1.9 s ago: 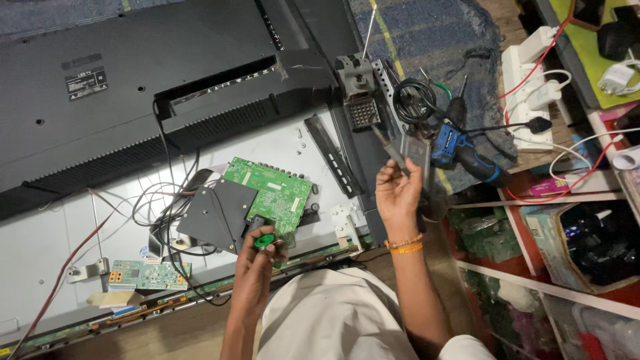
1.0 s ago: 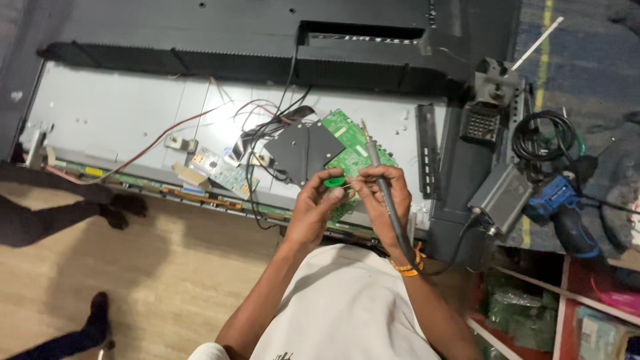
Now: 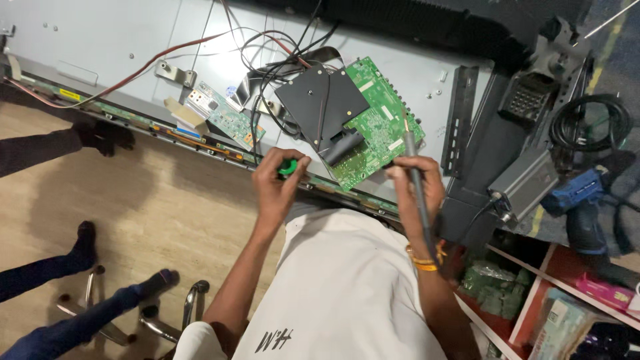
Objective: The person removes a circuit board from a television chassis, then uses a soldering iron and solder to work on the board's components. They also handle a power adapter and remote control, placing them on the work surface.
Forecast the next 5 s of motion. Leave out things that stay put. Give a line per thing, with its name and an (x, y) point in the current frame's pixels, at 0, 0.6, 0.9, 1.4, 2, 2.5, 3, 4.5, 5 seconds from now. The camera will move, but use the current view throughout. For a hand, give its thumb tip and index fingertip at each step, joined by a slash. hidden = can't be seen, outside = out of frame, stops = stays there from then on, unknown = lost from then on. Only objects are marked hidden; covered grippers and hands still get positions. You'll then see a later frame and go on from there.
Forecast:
grey soldering iron: (415, 175) (408, 218) (406, 219) (407, 216) (416, 207) (415, 204) (411, 203) (415, 204) (415, 209)
green solder spool: (288, 168) (320, 179) (321, 180) (316, 176) (320, 178) (326, 178) stops
left hand: (311, 163)/(307, 161) (335, 176)/(327, 174) (337, 177)/(327, 176) (332, 173)/(325, 174) (336, 176)/(328, 175) (340, 176)/(333, 172) stops
right hand: (392, 172)/(400, 165) (400, 218)/(408, 207) (395, 215)/(399, 206) (394, 209)/(397, 200) (408, 203)/(408, 198) (404, 200)/(405, 191) (398, 200)/(399, 191) stops

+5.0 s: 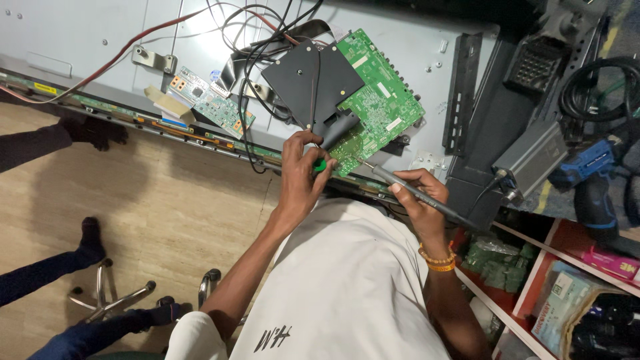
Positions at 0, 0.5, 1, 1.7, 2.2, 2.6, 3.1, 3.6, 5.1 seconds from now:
grey soldering iron: (412, 190) (411, 192) (411, 190) (464, 196) (470, 214) (462, 213) (453, 198) (447, 190) (411, 203)
green solder spool: (320, 165) (321, 165) (322, 165) hidden hidden (419, 71) stops
left hand: (335, 162)/(326, 160) (336, 162)/(327, 159) (338, 161)/(329, 161) (405, 133)/(415, 111) (435, 72)/(439, 56) (460, 83)/(454, 61) (271, 142)/(283, 150) (331, 161)/(341, 154) (346, 156)/(355, 156)
right hand: (395, 184)/(397, 175) (394, 184)/(396, 176) (395, 185)/(397, 177) (459, 184)/(461, 172) (470, 194)/(472, 182) (461, 190)/(463, 178) (449, 182)/(448, 172) (439, 179)/(439, 169) (399, 198)/(401, 188)

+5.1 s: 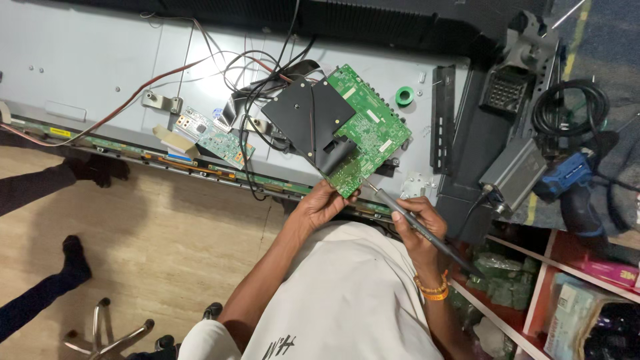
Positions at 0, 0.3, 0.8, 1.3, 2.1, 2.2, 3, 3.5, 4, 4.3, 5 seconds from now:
right hand: (396, 214)/(397, 204) (396, 214)/(399, 204) (390, 211)/(394, 204) (387, 212)/(390, 204) (389, 208)/(390, 200) stops

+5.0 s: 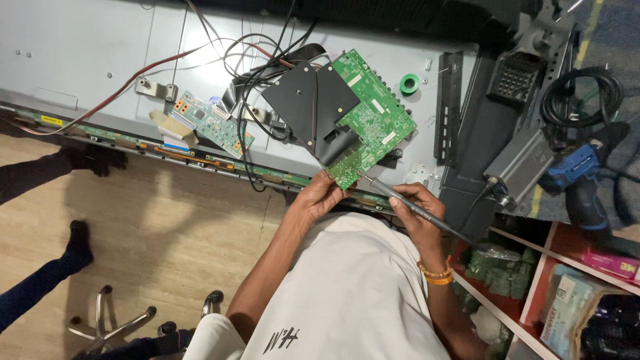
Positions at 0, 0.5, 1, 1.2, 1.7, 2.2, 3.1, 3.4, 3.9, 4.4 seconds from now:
grey soldering iron: (408, 203) (407, 201) (407, 202) (406, 201) (407, 201) (407, 200) (449, 195) (444, 186) (445, 179) (454, 161)
green circuit board with black heat sink: (345, 111) (345, 113) (345, 111) (344, 112) (345, 111) (346, 112) (363, 114) stops
small black electronic component: hidden hidden hidden hidden hidden hidden hidden (375, 165) (412, 157) (426, 152)
left hand: (341, 167)/(349, 166) (341, 168)/(350, 167) (341, 167)/(350, 166) (341, 168)/(350, 166) (341, 168)/(350, 166) (342, 167)/(350, 166) (351, 206)/(358, 207) (365, 163)/(382, 166) (315, 145)/(355, 141) (251, 115)/(258, 106)
right hand: (392, 198)/(393, 189) (391, 195)/(393, 187) (390, 195)/(391, 186) (390, 195)/(391, 187) (392, 197)/(394, 188) (392, 195)/(394, 186) (444, 193)/(449, 183) (429, 183)/(436, 172) (410, 166)/(432, 153) (425, 161)/(449, 150)

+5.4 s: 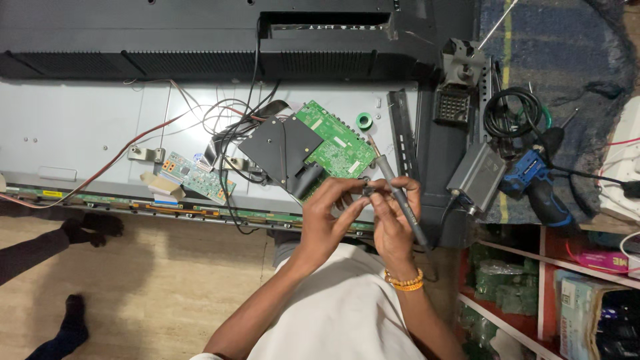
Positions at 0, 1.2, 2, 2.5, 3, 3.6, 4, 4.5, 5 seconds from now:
grey soldering iron: (396, 192) (384, 190) (382, 188) (380, 188) (381, 186) (386, 179) (414, 179) (454, 167) (448, 165)
small black electronic component: (367, 190) (350, 191) (350, 188) (349, 187) (351, 186) (356, 175) (382, 166) hidden hidden
left hand: (365, 204)/(362, 183) (346, 201)/(345, 186) (346, 196)/(345, 184) (344, 196)/(346, 182) (345, 194)/(346, 181) (345, 183)/(341, 180) (173, 143)/(220, 159) (274, 175)/(285, 191) (301, 181)/(305, 198)
right hand: (377, 197)/(394, 181) (359, 200)/(376, 182) (359, 196)/(371, 181) (357, 197)/(370, 179) (359, 194)/(372, 176) (363, 185)/(377, 170) (385, 173)/(404, 160) (440, 161)/(451, 152) (427, 161)/(441, 152)

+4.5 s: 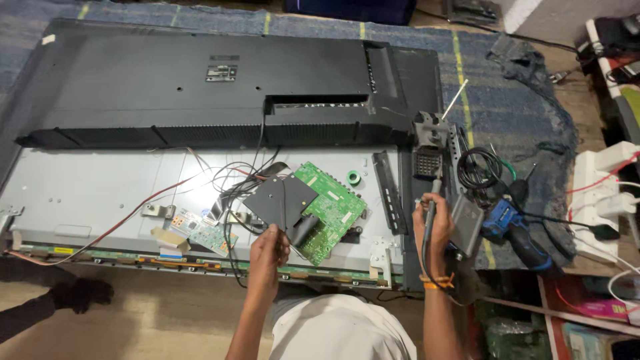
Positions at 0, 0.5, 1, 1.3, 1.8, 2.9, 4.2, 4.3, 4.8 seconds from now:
grey soldering iron: (432, 208) (425, 206) (384, 224) (385, 220) (372, 225) (374, 228) (384, 219) (383, 220) (419, 219)
left hand: (273, 227)/(283, 242) (297, 230)/(302, 246) (153, 201)/(182, 203) (305, 211)/(302, 207) (338, 227)/(340, 220) (339, 226)/(341, 222) (320, 236)/(326, 234) (318, 236)/(323, 234) (308, 234)/(314, 232)
right hand: (419, 204)/(427, 195) (407, 205)/(418, 195) (365, 221)/(374, 212) (365, 220)/(375, 208) (352, 226)/(363, 213) (354, 229)/(364, 216) (378, 215)/(376, 204) (377, 216)/(377, 205) (407, 214)/(412, 208)

